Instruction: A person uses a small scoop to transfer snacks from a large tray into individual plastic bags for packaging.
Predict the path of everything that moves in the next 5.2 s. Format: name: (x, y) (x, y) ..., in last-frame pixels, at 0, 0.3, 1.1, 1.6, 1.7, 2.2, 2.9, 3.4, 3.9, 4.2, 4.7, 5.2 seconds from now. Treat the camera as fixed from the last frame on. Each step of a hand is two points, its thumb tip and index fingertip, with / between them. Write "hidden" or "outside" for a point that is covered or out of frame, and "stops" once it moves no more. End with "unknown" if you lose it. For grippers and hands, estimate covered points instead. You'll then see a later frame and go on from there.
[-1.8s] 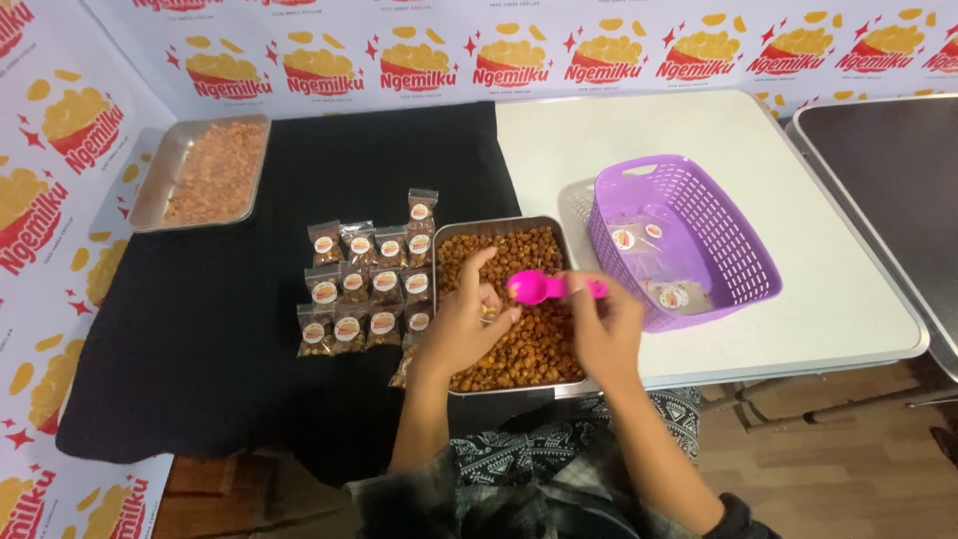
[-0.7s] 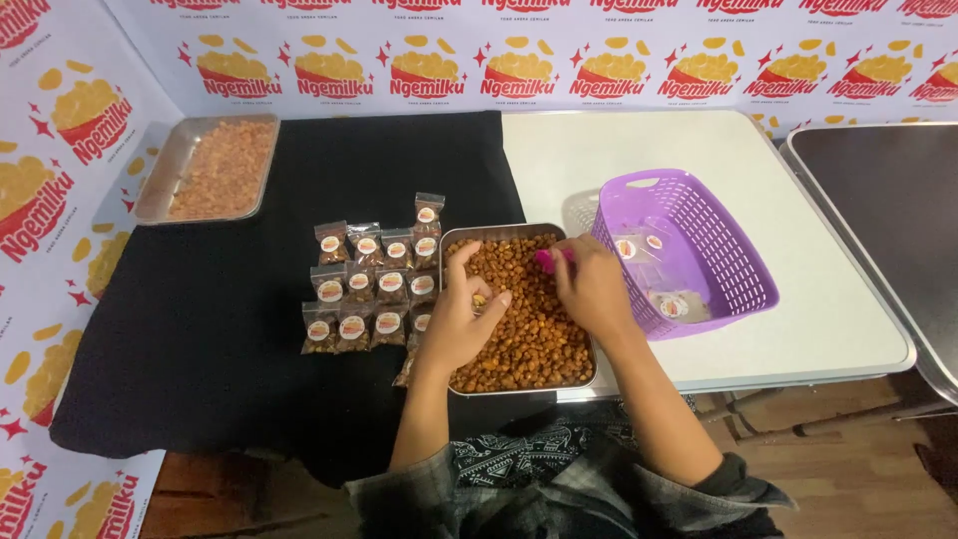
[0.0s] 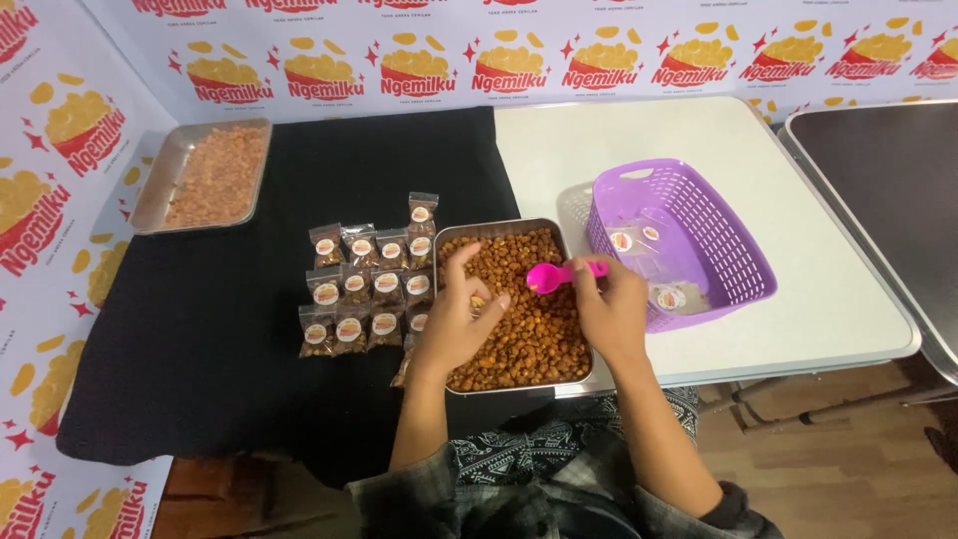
pink plastic scoop: (557, 275) (523, 293) (532, 286) (516, 299) (516, 297) (531, 289) (525, 298) (538, 303) (523, 292) (521, 292) (531, 291) (515, 292)
left hand: (503, 296)/(479, 247) (514, 315)/(493, 252) (492, 290)/(466, 242) stops
right hand: (579, 263)/(567, 270) (541, 286)/(527, 285) (541, 283)/(536, 276) (528, 282)/(520, 290) (533, 281)/(525, 289) (543, 284)/(536, 280) (539, 283)/(533, 285) (549, 292)/(543, 291) (531, 290)/(529, 291) (528, 290)/(528, 291) (541, 285)/(542, 286) (520, 282)/(523, 289)

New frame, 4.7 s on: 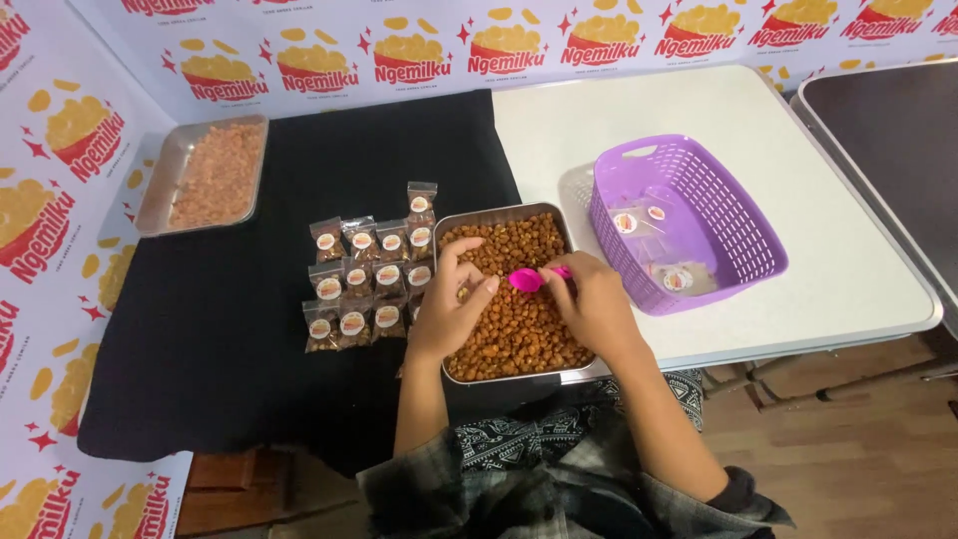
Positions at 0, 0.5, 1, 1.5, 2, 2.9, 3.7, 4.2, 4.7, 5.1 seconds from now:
right hand: (542, 271)/(544, 272) (522, 270)/(526, 276) (544, 259)/(541, 262) (523, 268)/(524, 271) (529, 274)/(530, 281) (536, 276)/(534, 278) (533, 277)/(530, 278) (527, 275)/(529, 281) (550, 261)/(551, 267) (548, 259)/(549, 261)

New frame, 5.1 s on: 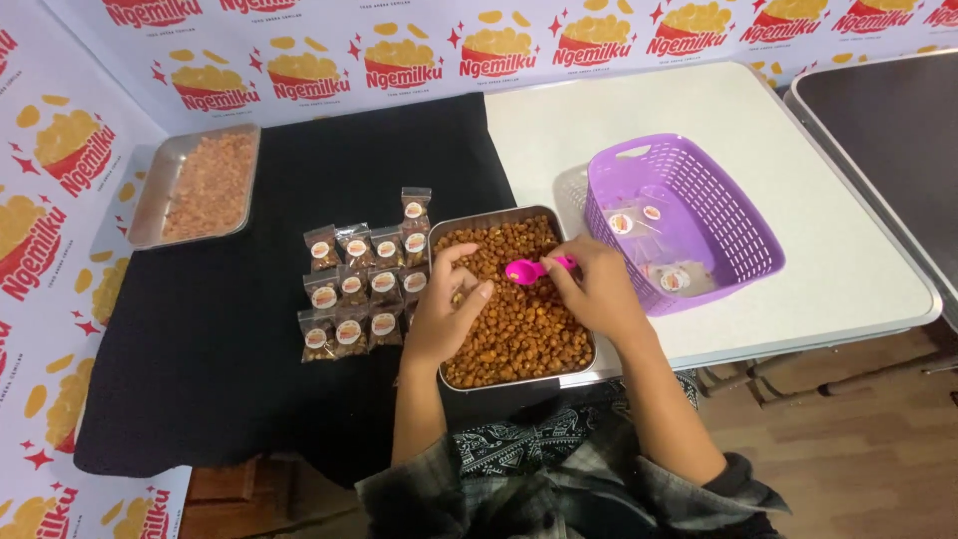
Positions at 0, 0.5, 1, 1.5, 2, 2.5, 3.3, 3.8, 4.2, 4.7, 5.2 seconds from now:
pink plastic scoop: (533, 269) (528, 278) (532, 277) (521, 278) (516, 272) (496, 217) (497, 223) (494, 230) (498, 228) (495, 226) (504, 227)
left hand: (487, 280)/(478, 250) (485, 278)/(476, 248) (486, 278)/(477, 247) (509, 302)/(488, 249) (493, 285)/(462, 239) (471, 273)/(448, 240) (474, 273)/(457, 243) stops
right hand: (543, 262)/(545, 263) (539, 271)/(539, 274) (544, 267)/(547, 272) (539, 268)/(533, 273) (527, 279)/(524, 272) (505, 218)/(499, 217) (505, 221)/(504, 223) (504, 234)/(510, 239) (506, 224)/(507, 229) (503, 233)/(502, 235) (516, 219)/(515, 223)

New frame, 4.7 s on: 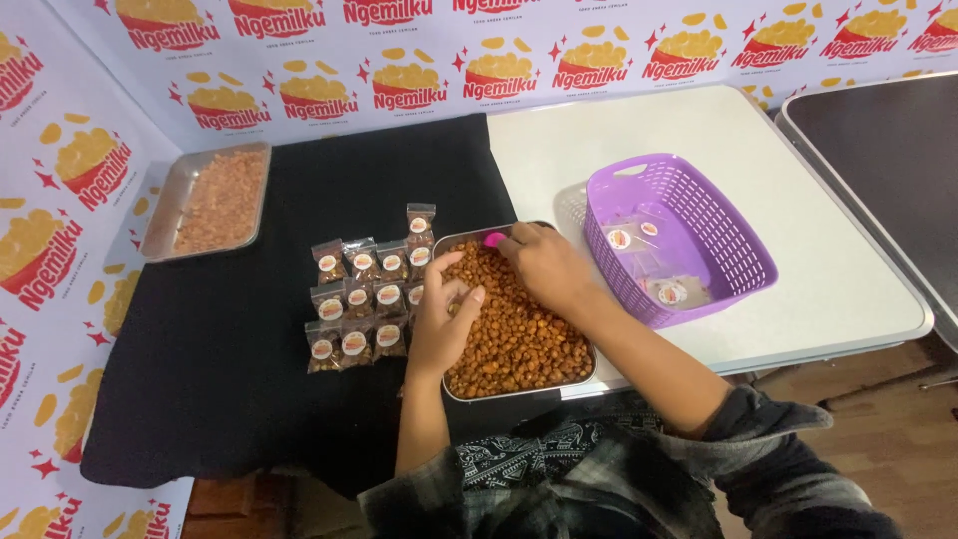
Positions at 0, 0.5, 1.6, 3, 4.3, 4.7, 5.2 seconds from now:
pink plastic scoop: (497, 241) (506, 242) (504, 250) (510, 258) (511, 259) (520, 272) (519, 292)
small clear snack bag: (455, 305) (452, 305) (452, 305) (451, 302) (451, 305) (459, 306) (483, 311)
left hand: (477, 290)/(463, 261) (476, 290)/(462, 260) (474, 290)/(462, 260) (473, 282)/(462, 256) (475, 286)/(464, 258) (486, 294)/(466, 259) (489, 330)/(483, 264)
right hand: (505, 248)/(504, 250) (518, 235)/(517, 238) (520, 239)/(514, 244) (523, 254)/(517, 255) (534, 257)/(521, 261) (548, 269)/(535, 275) (543, 278)/(533, 290)

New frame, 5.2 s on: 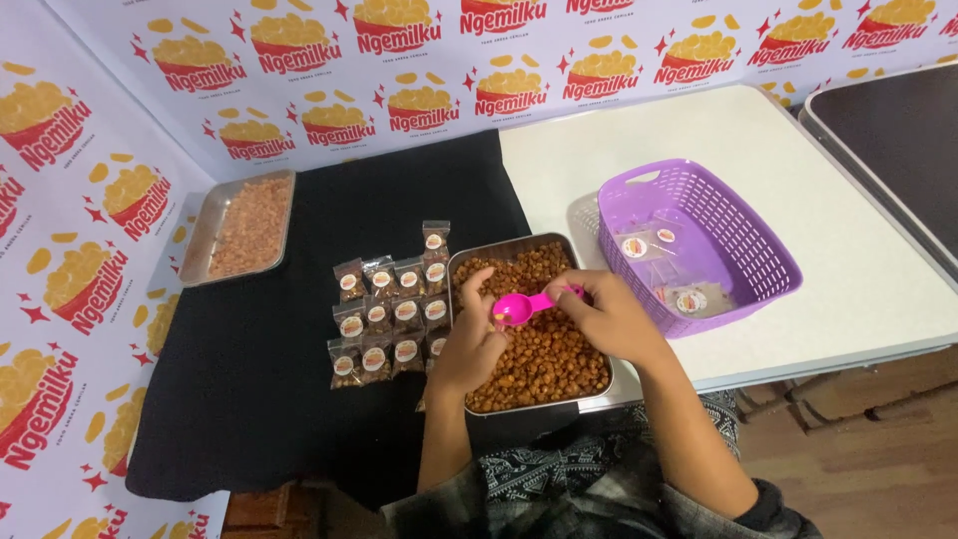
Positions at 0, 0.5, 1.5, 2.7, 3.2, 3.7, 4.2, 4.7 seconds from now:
pink plastic scoop: (528, 305) (524, 307) (512, 314) (523, 298) (549, 285) (515, 309) (518, 296) (535, 293)
small clear snack bag: (495, 325) (488, 322) (478, 326) (468, 327) (471, 329) (460, 317) stops
left hand: (502, 343)/(494, 278) (497, 318)/(492, 270) (484, 325)/(487, 273) (469, 308)/(476, 272) (462, 297)/(475, 275) (485, 297)/(478, 275) (487, 299)/(482, 279) (485, 296)/(484, 280)
right hand: (552, 290)/(543, 303) (545, 297)/(537, 311) (534, 307)/(522, 317) (546, 293)/(537, 305) (565, 289)/(554, 279) (526, 303)/(517, 302) (534, 296)/(527, 294) (545, 289)/(542, 287)

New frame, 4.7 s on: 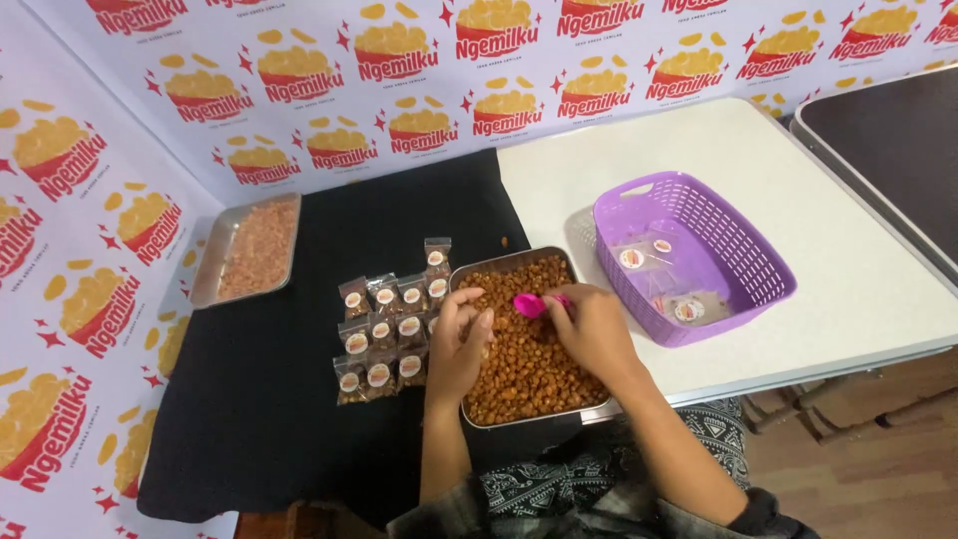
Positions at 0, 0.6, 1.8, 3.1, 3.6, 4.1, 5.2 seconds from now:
pink plastic scoop: (536, 305) (537, 312) (537, 312) (537, 312) (530, 306) (517, 308) (505, 314)
small clear snack bag: (465, 329) (467, 331) (469, 332) (492, 304) (443, 313) (455, 312) (449, 321)
left hand: (486, 309)/(486, 294) (489, 313)/(487, 297) (488, 313)/(493, 317) (499, 294)/(499, 270) (455, 300)/(458, 283) (462, 298)/(471, 284) (437, 307)/(460, 293)
right hand: (546, 301)/(543, 299) (538, 250)/(560, 259) (487, 241)/(481, 245) (509, 333)/(493, 296) (541, 321)/(540, 282) (541, 318)/(533, 311) (514, 311)/(509, 306)

